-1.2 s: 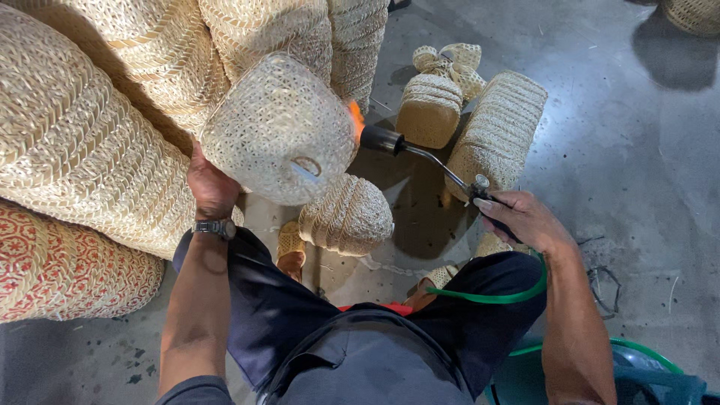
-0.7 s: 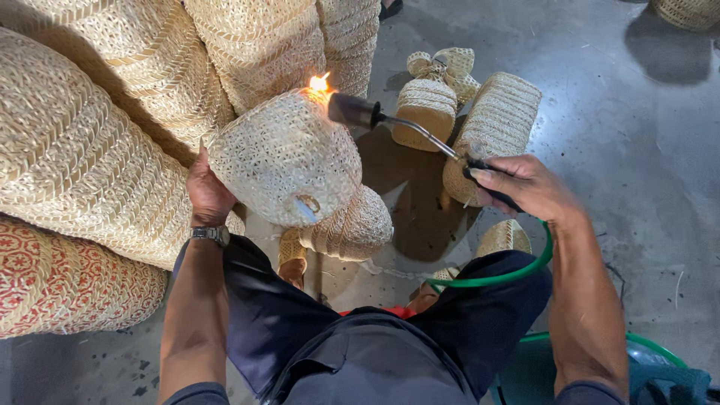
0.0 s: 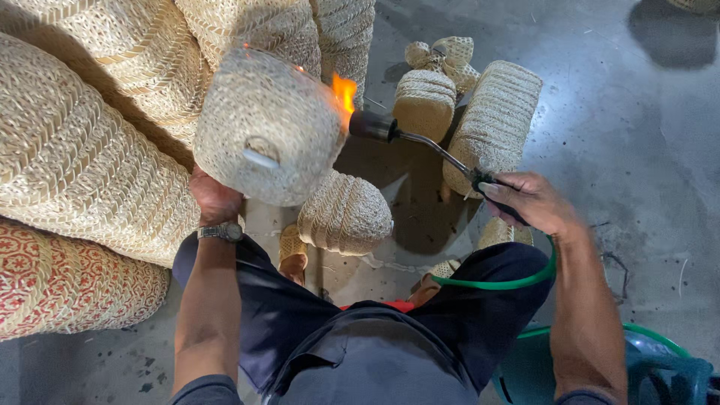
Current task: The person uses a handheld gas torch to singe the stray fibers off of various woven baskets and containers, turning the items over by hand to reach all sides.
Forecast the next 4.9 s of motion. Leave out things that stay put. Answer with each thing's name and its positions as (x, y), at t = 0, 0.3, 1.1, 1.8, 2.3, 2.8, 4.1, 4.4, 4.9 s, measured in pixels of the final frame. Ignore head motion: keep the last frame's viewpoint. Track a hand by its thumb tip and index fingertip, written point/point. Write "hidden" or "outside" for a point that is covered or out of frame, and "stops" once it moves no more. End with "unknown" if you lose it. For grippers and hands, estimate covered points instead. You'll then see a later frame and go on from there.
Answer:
gas torch with green hose: (436, 150) (432, 165) (432, 158) (411, 156) (409, 180) (429, 173) (523, 125) (486, 100) (487, 83)
woven dome basket with loop: (270, 126) (275, 109) (273, 119) (309, 138) (315, 150) (313, 148) outside outside outside
left hand: (201, 153)/(220, 131) (220, 153)/(234, 133) (194, 144)/(210, 126) (259, 150)/(270, 159) (272, 160)/(283, 150) (258, 167)/(272, 152) outside outside (307, 61)/(290, 24)
right hand: (486, 188)/(486, 204) (468, 199)/(475, 220) (469, 193)/(475, 216) (450, 185)/(466, 206) (451, 213)/(457, 219) (464, 210)/(473, 224) (524, 164)/(516, 183) (493, 142)/(486, 158) (481, 119)/(472, 137)

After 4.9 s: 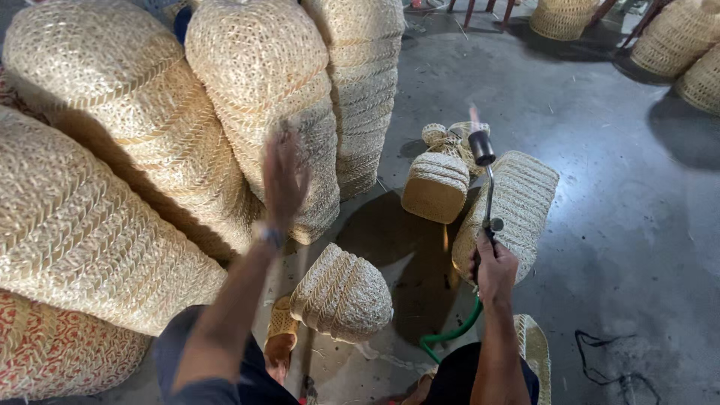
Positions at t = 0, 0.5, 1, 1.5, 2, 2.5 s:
gas torch with green hose: (491, 197) (513, 197) (463, 229) (421, 259) (416, 278) (454, 258)
short stack of nested woven baskets: (342, 294) (360, 296) (387, 285) (389, 289) (405, 297) (411, 299)
woven dome basket: hidden (331, 289) (355, 280) (361, 290) (369, 302) (360, 275)
left hand: (307, 161)/(291, 132) (336, 287)/(327, 286) (374, 277)/(374, 288) (388, 285)/(395, 289) (373, 293)/(370, 310) (365, 337)/(368, 336)
right hand: (484, 234)/(474, 250) (503, 232)/(496, 252) (444, 266)/(455, 268) (395, 291)/(419, 304) (408, 307)/(423, 314) (437, 297)/(437, 302)

